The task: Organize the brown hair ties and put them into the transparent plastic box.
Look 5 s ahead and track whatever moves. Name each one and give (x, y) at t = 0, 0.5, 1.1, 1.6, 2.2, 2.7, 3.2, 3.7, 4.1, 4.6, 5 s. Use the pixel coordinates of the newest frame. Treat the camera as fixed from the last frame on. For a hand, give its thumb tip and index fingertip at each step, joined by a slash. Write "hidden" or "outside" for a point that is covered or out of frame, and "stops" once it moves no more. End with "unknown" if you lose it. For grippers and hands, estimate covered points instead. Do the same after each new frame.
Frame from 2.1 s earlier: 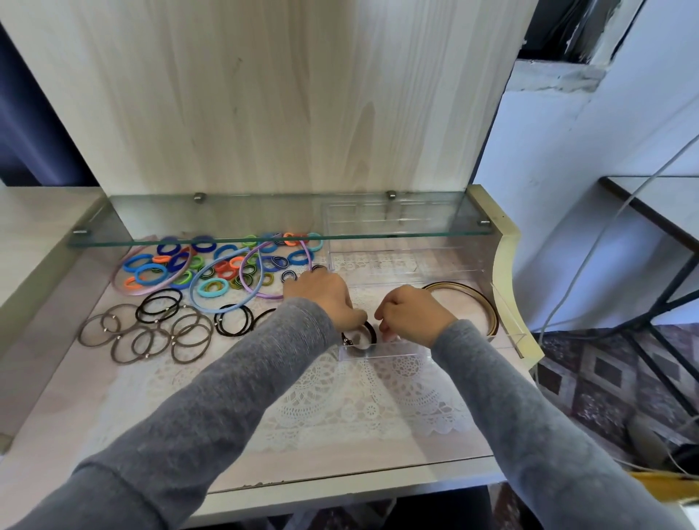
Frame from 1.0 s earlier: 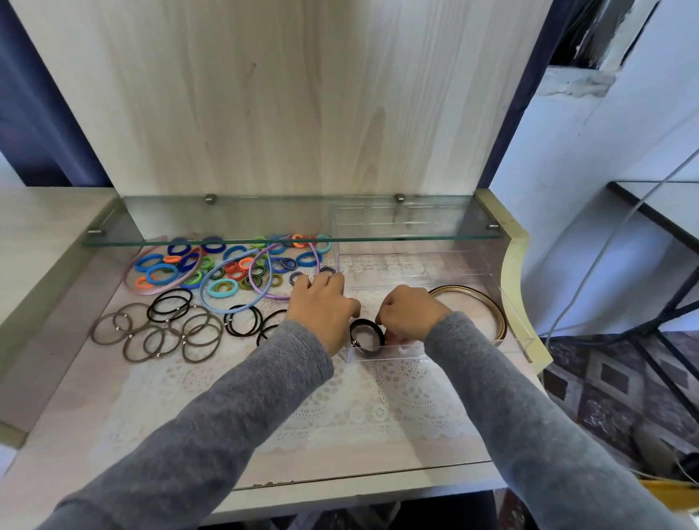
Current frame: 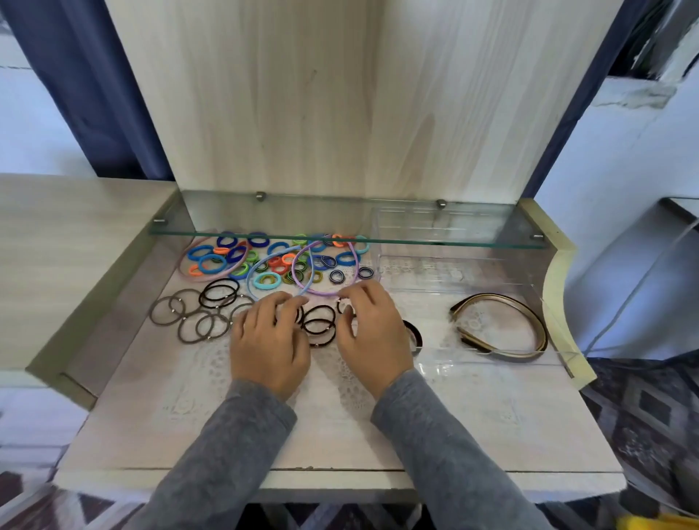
black hair tie with bead: (319, 333) (319, 333) (286, 349) (277, 362) stops
brown hair tie with bead: (246, 331) (246, 331) (246, 331) (248, 338) (271, 353) (279, 352) (279, 357) hidden hidden hidden hidden
black hair tie with bead: (319, 319) (319, 319) (319, 319) (302, 337) (309, 321) (312, 319) (300, 328) (278, 358) hidden hidden hidden
brown hair tie with bead: (213, 326) (213, 326) (213, 326) (213, 326) (213, 326) (213, 326) (213, 326) (213, 326) (210, 327) (205, 323) (277, 357)
left hand: (293, 330)/(299, 302) (226, 335)/(216, 329) (231, 335)/(221, 337) (227, 331)/(223, 334) (251, 341)/(252, 344) (260, 365)/(267, 360) (264, 370)/(269, 364) (177, 340)/(193, 329) (199, 344)/(200, 335) (204, 334)/(204, 333) (265, 362)/(266, 357)
right hand: (347, 308)/(339, 298) (320, 353)/(322, 343) (303, 355)/(302, 352) (317, 346)/(310, 338) (317, 336)/(313, 332) (317, 334)/(314, 332) (309, 341)/(305, 336) (292, 364)/(287, 360) (329, 315)/(342, 309) (352, 326)/(348, 322) (352, 326)/(349, 315)

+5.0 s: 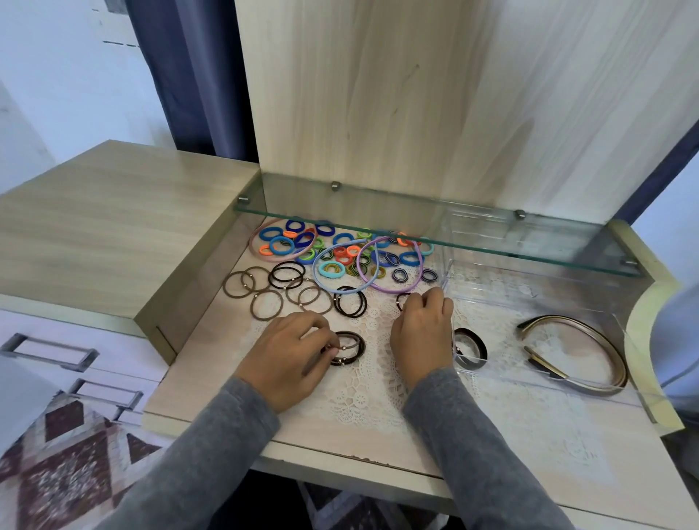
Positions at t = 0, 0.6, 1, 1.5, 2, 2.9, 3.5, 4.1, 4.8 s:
second bunch of dark hair ties: hidden hidden (340, 345) (340, 346) (349, 338) (366, 312) (366, 318) (367, 322) (370, 325)
black hair tie with bead: (408, 303) (342, 332) hidden hidden hidden hidden hidden hidden hidden
left hand: (331, 348)/(332, 343) (304, 326)/(308, 308) (300, 327)/(297, 290) (300, 324)/(296, 291) (304, 324)/(312, 310) (353, 294)/(380, 303) (359, 299)/(383, 304) (364, 303)/(383, 302) (367, 307)/(385, 305)
right hand: (413, 327)/(413, 316) (368, 332)/(361, 331) (364, 344)/(355, 342) (349, 362)/(350, 351) (359, 347)/(361, 341) (365, 329)/(370, 326) (367, 328)/(369, 324) (367, 328)/(369, 322) (374, 323)/(372, 316)

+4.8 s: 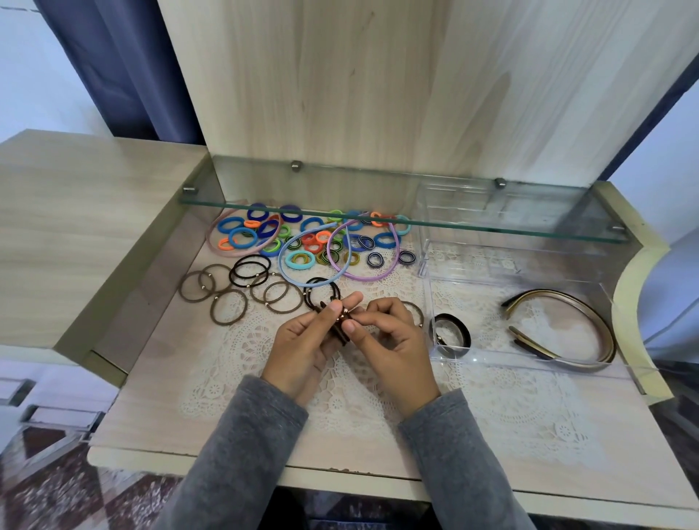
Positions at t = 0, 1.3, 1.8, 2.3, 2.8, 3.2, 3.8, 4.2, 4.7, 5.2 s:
second bunch of dark hair ties: (341, 323) (451, 295) (502, 303) (491, 326) (489, 332) (494, 332) (495, 337) stops
left hand: (336, 304)/(357, 299) (463, 283)/(444, 285) (505, 290)/(493, 304) (489, 317)/(485, 311) (493, 329)/(487, 314) (496, 332)/(485, 316) (494, 333)/(489, 322) (489, 331)/(489, 319) (492, 302)/(487, 308) (468, 311)/(476, 308)
right hand: (344, 321)/(342, 313) (463, 306)/(462, 302) (517, 329)/(526, 328) (510, 348)/(504, 354) (505, 348)/(512, 359) (523, 342)/(497, 344) (538, 331)/(508, 338) (525, 337)/(501, 340) (546, 331)/(527, 337) (533, 335)/(519, 334)

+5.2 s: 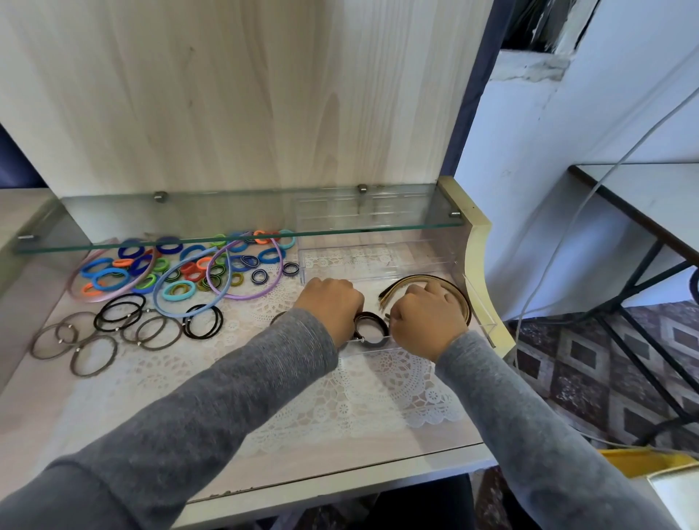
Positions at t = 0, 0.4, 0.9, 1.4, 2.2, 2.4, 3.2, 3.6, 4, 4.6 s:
left hand: (345, 308)/(355, 304) (349, 311)/(368, 302) (334, 298)/(350, 297) (343, 299)/(348, 306) (347, 303)/(350, 309) (350, 301)/(351, 305) (351, 306)/(361, 301) (326, 302)/(349, 283) (220, 331)/(229, 302) (94, 367)/(90, 349)
right hand: (399, 317)/(392, 319) (397, 317)/(389, 319) (406, 310)/(392, 318) (387, 314)/(374, 322) (391, 331)/(391, 327) (385, 324)/(390, 321) (379, 308)/(374, 309) (394, 305)/(374, 298) (291, 312)/(281, 297) (250, 372)/(247, 350)

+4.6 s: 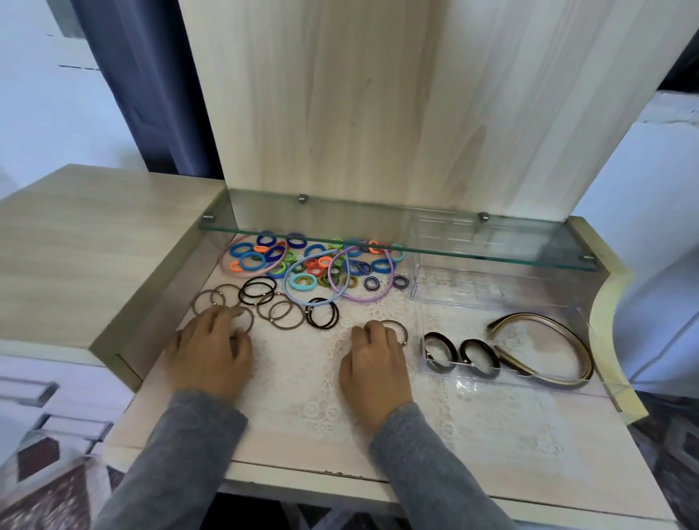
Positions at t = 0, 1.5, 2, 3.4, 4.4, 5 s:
brown hair tie with bead: (237, 320) (298, 347) (311, 348) stops
brown hair tie with bead: (392, 334) (339, 335) (347, 326) (310, 348) hidden hidden
brown hair tie with bead: (286, 315) (286, 315) (286, 315) (292, 313) (308, 339) (311, 345)
left hand: (238, 332)/(235, 316) (265, 353)/(276, 341) (295, 363)/(296, 357) (255, 317)/(276, 309) (287, 354)/(292, 349) (290, 357)/(296, 354)
right hand: (357, 369)/(357, 349) (347, 349)/(344, 348) (354, 338)/(351, 337) (319, 358)/(321, 352) (325, 312)/(328, 304) (344, 321)/(340, 318)

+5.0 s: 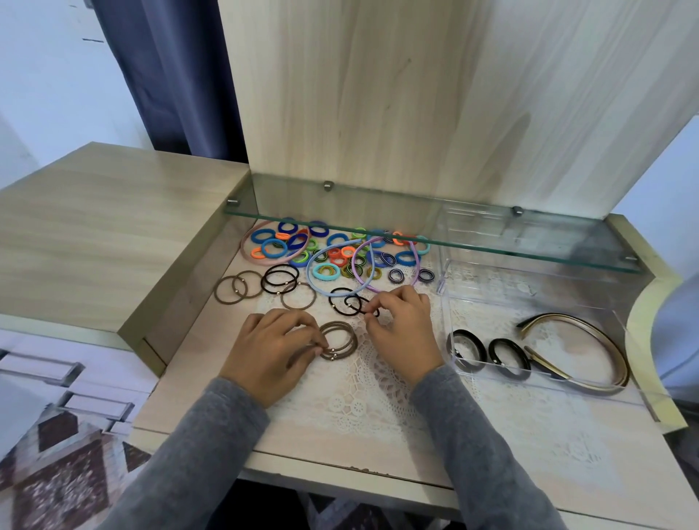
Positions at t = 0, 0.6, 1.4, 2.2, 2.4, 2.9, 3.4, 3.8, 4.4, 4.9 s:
third bunch of dark hair ties: hidden hidden hidden (337, 338) (337, 340) (334, 339) (333, 344) (346, 334) stops
black hair tie with bead: (362, 303) (333, 335) (335, 337) hidden hidden hidden hidden hidden hidden hidden
black hair tie with bead: (345, 302) (345, 302) (342, 299) (338, 332) (338, 335) hidden hidden hidden hidden hidden
left hand: (315, 349)/(320, 345) (308, 307)/(316, 304) (322, 303)/(325, 301) (313, 340)/(314, 337) (314, 343)/(316, 339) (293, 325)/(288, 294) (288, 336)/(287, 305) (297, 336)/(311, 321) (326, 329)/(353, 325) (329, 307)/(362, 313)
right hand: (369, 314)/(366, 311) (354, 337)/(348, 334) (372, 329)/(363, 325) (379, 329)/(372, 321) (378, 329)/(371, 321) (349, 351)/(343, 329) (351, 360)/(349, 354) (349, 349)/(352, 341) stops

